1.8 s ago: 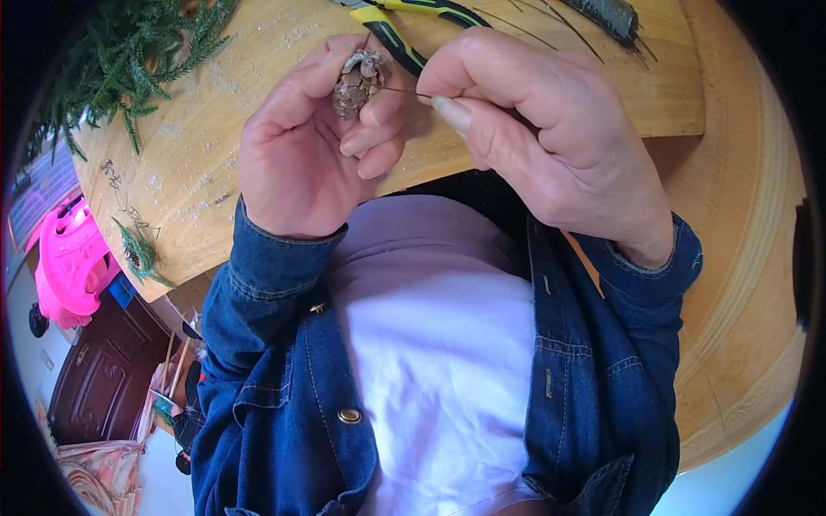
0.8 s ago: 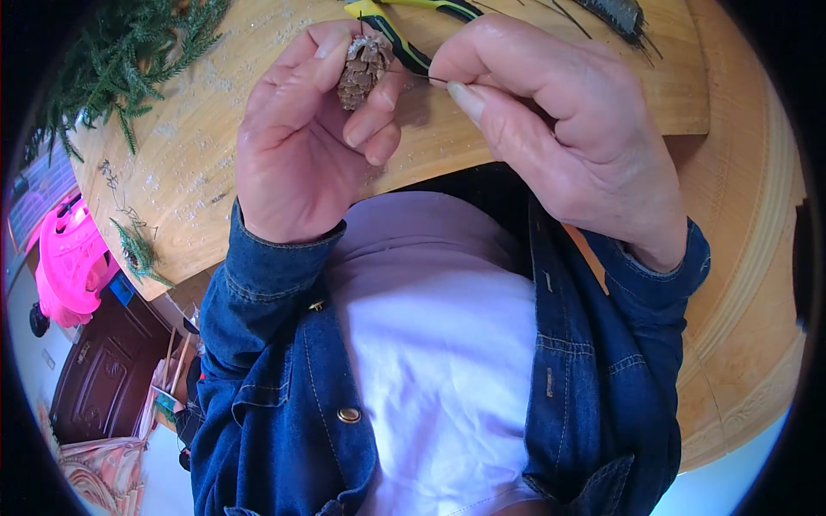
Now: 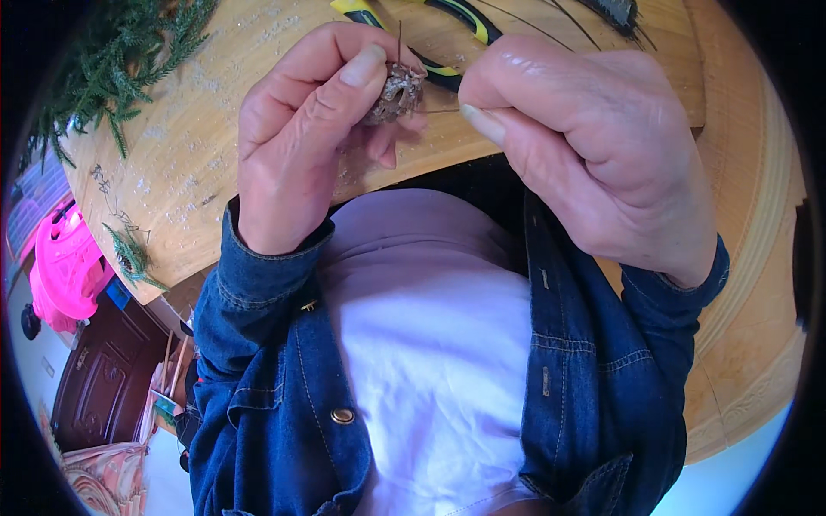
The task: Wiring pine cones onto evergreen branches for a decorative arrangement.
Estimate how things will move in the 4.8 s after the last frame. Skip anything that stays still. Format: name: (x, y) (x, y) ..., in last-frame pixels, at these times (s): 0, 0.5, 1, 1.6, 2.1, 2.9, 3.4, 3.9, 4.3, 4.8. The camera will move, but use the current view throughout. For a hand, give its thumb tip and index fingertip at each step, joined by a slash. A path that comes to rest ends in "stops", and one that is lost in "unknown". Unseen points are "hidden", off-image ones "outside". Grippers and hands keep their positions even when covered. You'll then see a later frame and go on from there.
small frosted pine cone: (394, 94) (411, 103) (419, 112) (417, 130) (406, 133) (382, 95) (377, 98) (388, 95) (395, 100) (413, 106)
thin brown wire: (436, 111) (438, 116) (455, 115) (447, 160) (431, 159) (405, 110) (406, 102) (419, 112) (432, 107) (446, 115)
left hand: (357, 59)/(405, 50) (386, 85)/(422, 70) (405, 112)/(434, 81) (388, 129)/(430, 112) (393, 126)/(420, 107) (368, 101)/(384, 71) (373, 121)/(372, 75) (379, 123)/(378, 74) (382, 130)/(388, 80) (405, 142)/(402, 89)
right hand: (494, 116)/(479, 100) (489, 126)/(472, 107) (500, 127)/(487, 105) (444, 59)/(434, 68) (414, 77)/(470, 75) (451, 126)/(461, 118) (458, 121)/(461, 122) (458, 145)/(451, 135) (475, 141)/(463, 133) (482, 142)/(473, 138)

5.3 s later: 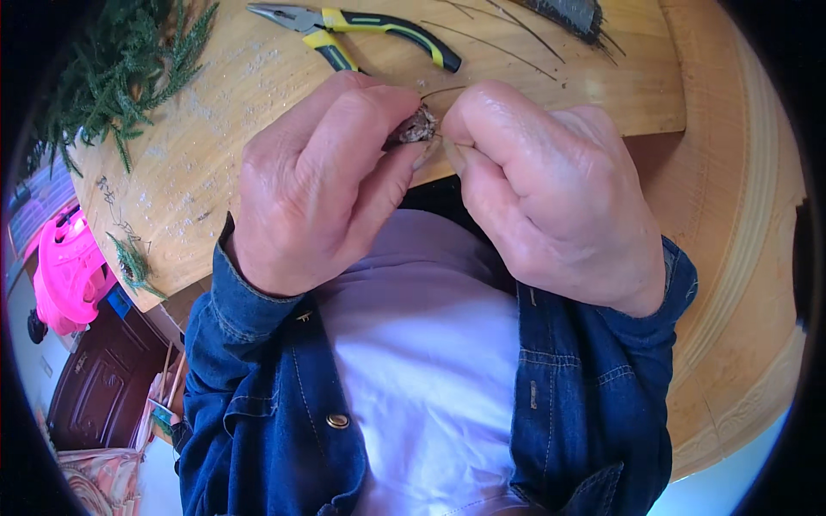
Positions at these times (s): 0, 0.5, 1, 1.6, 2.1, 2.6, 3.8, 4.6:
small frosted pine cone: (413, 126) (405, 131) (330, 185) (287, 208) (263, 203) (237, 214) (253, 218) (248, 271)
thin brown wire: (436, 133) (450, 149) (363, 206) (283, 230) (265, 222) (247, 232) (242, 209) (242, 259)
left hand: (401, 150)/(403, 104) (406, 160)/(402, 108) (341, 219)/(325, 172) (292, 225)/(260, 190) (276, 218)/(238, 180) (258, 232)/(223, 196) (259, 230)/(261, 206) (224, 263)/(273, 242)
right hand: (473, 147)/(466, 143) (436, 108)/(431, 92) (305, 135)/(334, 130) (214, 170)/(233, 166) (205, 163)/(233, 167) (198, 164)/(235, 176) (211, 210)/(244, 213) (231, 294)/(227, 225)

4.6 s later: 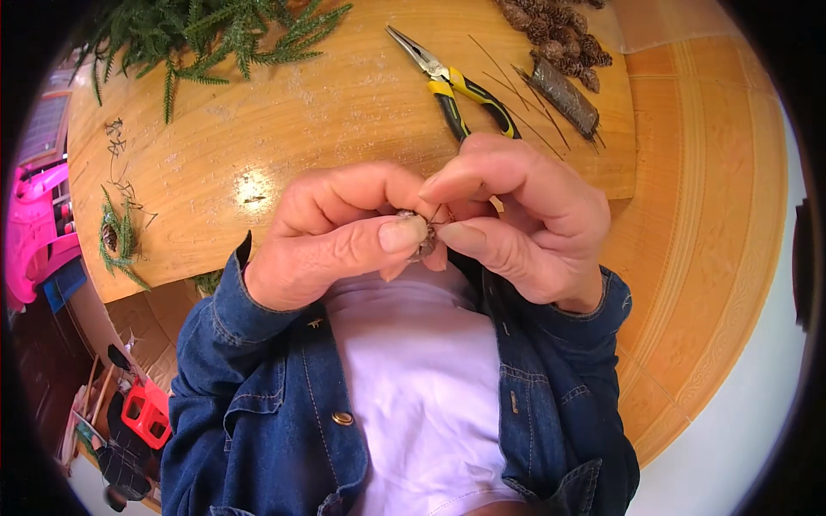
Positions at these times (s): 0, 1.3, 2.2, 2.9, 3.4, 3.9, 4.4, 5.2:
small frosted pine cone: (416, 237) (394, 255) (428, 235) (440, 210) (350, 152) (371, 158) (381, 170) (372, 175)
thin brown wire: (436, 222) (419, 245) (452, 216) (449, 199) (369, 124) (399, 128) (407, 142) (401, 130)
left hand: (403, 224)/(441, 220) (385, 268)/(427, 242) (429, 244)/(441, 217) (428, 217)/(436, 188) (358, 170)/(351, 140) (388, 171)/(379, 138) (392, 182)/(389, 144) (387, 190)/(385, 149)
right hand: (447, 241)/(440, 192) (415, 266)/(420, 238) (445, 233)/(470, 220) (452, 179)/(477, 187) (491, 444)/(455, 444) outside outside/(460, 515) (414, 140)/(436, 127)

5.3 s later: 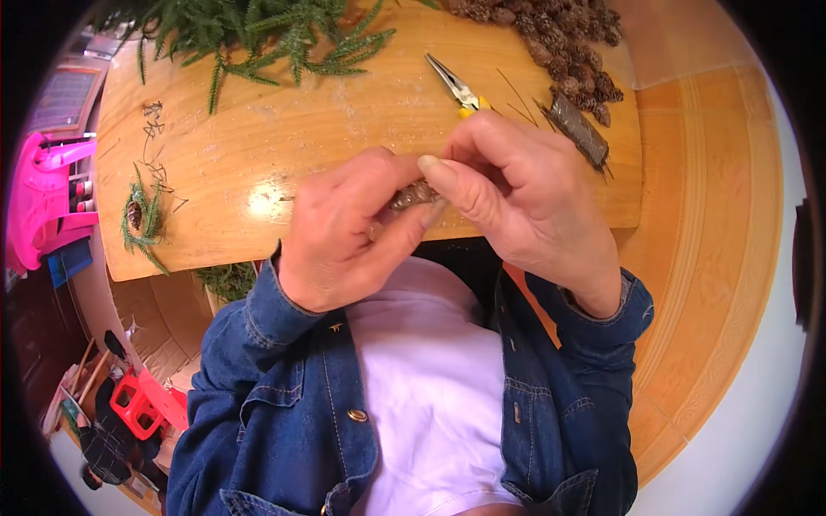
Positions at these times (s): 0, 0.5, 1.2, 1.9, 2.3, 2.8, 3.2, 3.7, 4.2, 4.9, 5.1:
small frosted pine cone: (414, 195) (434, 198) (452, 177) (453, 195) (468, 206) (467, 203) (488, 178) (468, 151) (495, 142) (510, 159) (459, 161)
thin brown wire: (446, 151) (461, 151) (479, 151) (441, 172) (445, 181) (446, 178) (488, 142) (473, 110) (515, 104) (514, 129) (442, 134)
green evergreen sprig: (342, 52) (342, 52) (342, 52) (342, 52) (342, 52) (319, 32) (348, 76) (382, 119) (402, 130) (369, 125) (367, 122)
left hand: (424, 209)/(429, 173) (428, 215)/(421, 196) (437, 208)/(453, 149) (424, 137)/(426, 133) (324, 81)/(334, 55) (310, 56)/(310, 42) (303, 57)/(324, 49) (364, 93)/(376, 90) (385, 103)/(394, 91) (358, 116)/(354, 89) (354, 113)/(350, 84)
right hand: (438, 169)/(463, 164) (456, 165)/(486, 179) (457, 179)/(453, 151) (446, 206)/(443, 183) (456, 217)/(454, 202) (459, 214)/(456, 199) (486, 192)/(475, 162) (478, 155)/(458, 124) (510, 143)/(489, 117) (509, 173)/(498, 133) (458, 183)/(444, 148)

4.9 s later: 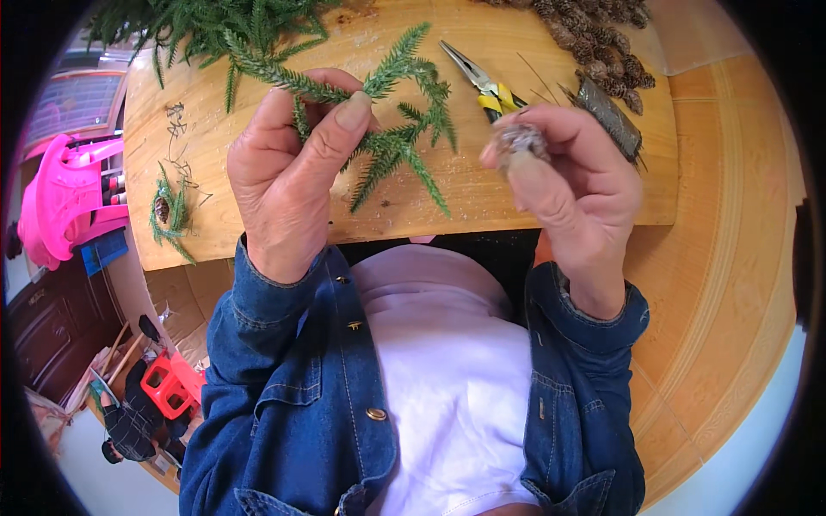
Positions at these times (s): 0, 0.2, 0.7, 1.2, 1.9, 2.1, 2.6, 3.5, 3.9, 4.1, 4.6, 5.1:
small frosted pine cone: (519, 146) (467, 149) (457, 158) (470, 153) (505, 168) (507, 169) (480, 150) (483, 136) (530, 135) (486, 178) (458, 157) (443, 149)
thin brown wire: (521, 114) (448, 122) (434, 128) (444, 120) (487, 127) (491, 126) (482, 102) (495, 87) (546, 87) (467, 149) (426, 104) (416, 100)
green evergreen sprig: (369, 116) (366, 113) (364, 114) (372, 103) (385, 126) (394, 126) (402, 153) (406, 139) (388, 132) (390, 127) (401, 136) (403, 139)
left hand: (356, 108)/(353, 81) (351, 106)/(347, 77) (352, 113)/(345, 86) (367, 103)/(348, 83) (383, 121)/(372, 104) (388, 116)/(382, 99) (398, 131)/(406, 100) (388, 125)/(389, 104) (367, 115)/(370, 97) (361, 109)/(364, 89) (378, 130)/(377, 99) (391, 130)/(392, 108)
right hand: (517, 161)/(506, 118) (465, 173)/(453, 137) (455, 183)/(447, 149) (467, 180)/(460, 139) (510, 181)/(488, 152) (511, 182)/(491, 148) (499, 152)/(473, 108) (502, 142)/(473, 98) (542, 147)/(520, 93) (487, 194)/(488, 158) (455, 170)/(468, 95) (439, 160)/(436, 98)

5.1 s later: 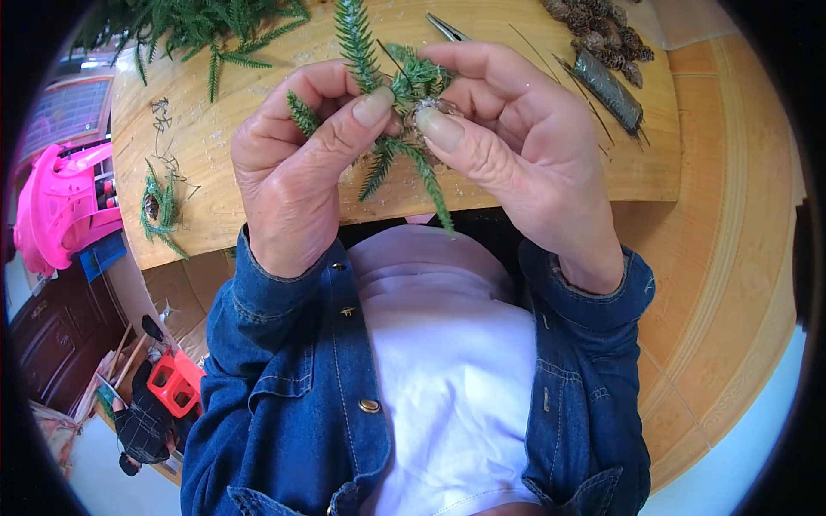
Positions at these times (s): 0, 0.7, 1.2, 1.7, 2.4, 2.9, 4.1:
small frosted pine cone: (431, 119) (448, 135) (465, 129) (466, 133) (444, 189) (425, 213) (376, 183)
thin brown wire: (399, 68) (410, 85) (429, 78) (440, 83) (465, 118) hidden (391, 92)
green evergreen sprig: (386, 110) (403, 116) (420, 116) (426, 115) (423, 145) (393, 178) (372, 144)
left hand: (372, 100)/(372, 78) (379, 108)/(395, 95) (423, 125)/(418, 80) (426, 128)/(421, 83) (427, 155)/(429, 114) (415, 161)/(427, 110) (375, 119)/(383, 91)
right hand: (426, 129)/(422, 67) (443, 155)/(448, 88) (455, 152)/(459, 83) (452, 155)/(461, 91) (522, 105)/(507, 81) (528, 77)/(516, 58) (417, 121)/(429, 109)

